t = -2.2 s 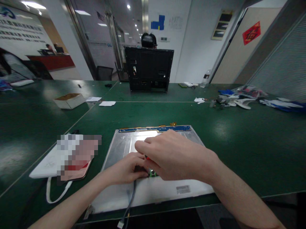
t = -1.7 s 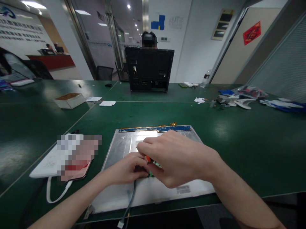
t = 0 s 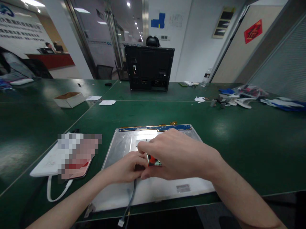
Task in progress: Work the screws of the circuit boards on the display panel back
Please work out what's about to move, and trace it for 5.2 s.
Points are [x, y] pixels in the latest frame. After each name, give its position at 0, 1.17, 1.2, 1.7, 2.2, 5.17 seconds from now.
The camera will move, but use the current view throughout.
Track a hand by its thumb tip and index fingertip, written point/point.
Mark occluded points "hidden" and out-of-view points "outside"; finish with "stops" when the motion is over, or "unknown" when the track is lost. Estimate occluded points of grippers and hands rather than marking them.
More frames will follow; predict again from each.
right hand: [146, 170]/[149, 158] [145, 167]/[149, 161] [146, 164]/[150, 160] [147, 165]/[149, 158] [146, 166]/[148, 158] [145, 160]/[145, 155]

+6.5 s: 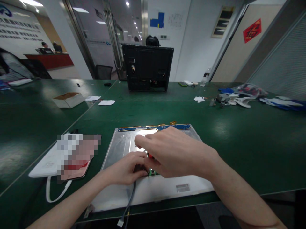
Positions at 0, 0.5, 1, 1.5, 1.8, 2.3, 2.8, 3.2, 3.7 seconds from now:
right hand: [147, 158]/[144, 152] [147, 158]/[143, 152] [144, 163]/[145, 156] [147, 165]/[143, 157] [146, 156]/[146, 152] [148, 157]/[148, 154] stops

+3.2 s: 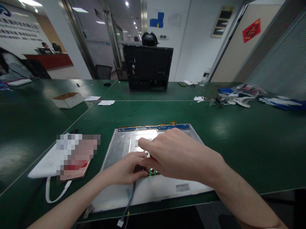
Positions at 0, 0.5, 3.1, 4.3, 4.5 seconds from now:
right hand: [147, 158]/[148, 153] [147, 158]/[148, 155] [145, 163]/[145, 159] [144, 164]/[143, 159] [145, 162]/[145, 157]

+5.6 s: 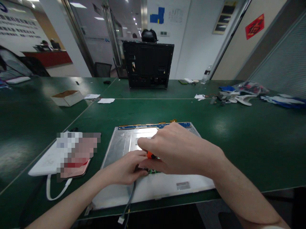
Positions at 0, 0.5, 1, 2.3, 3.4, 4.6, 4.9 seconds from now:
orange and black screwdriver: [151, 155] [161, 140] [184, 116] [186, 126] [187, 127] [191, 116] [189, 126]
left hand: [145, 173]/[148, 172] [142, 162]/[145, 162] [146, 139]/[147, 135] [174, 146]/[177, 147] [177, 148]/[178, 147] stops
right hand: [146, 160]/[151, 155] [155, 146]/[160, 139] [183, 120]/[186, 115] [185, 125]/[189, 126] [185, 127]/[189, 127] [185, 116]/[187, 111] [188, 128]/[186, 126]

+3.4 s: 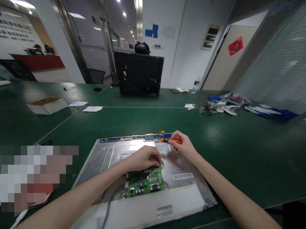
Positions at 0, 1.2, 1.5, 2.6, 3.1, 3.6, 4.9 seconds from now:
orange and black screwdriver: [170, 141] [167, 134] [167, 145] [164, 147] stops
right hand: [169, 141]/[173, 141] [162, 134]/[164, 129] [166, 147]/[163, 145] [163, 151]/[162, 147] [160, 151]/[163, 146] [161, 148]/[163, 145] [163, 149]/[162, 146]

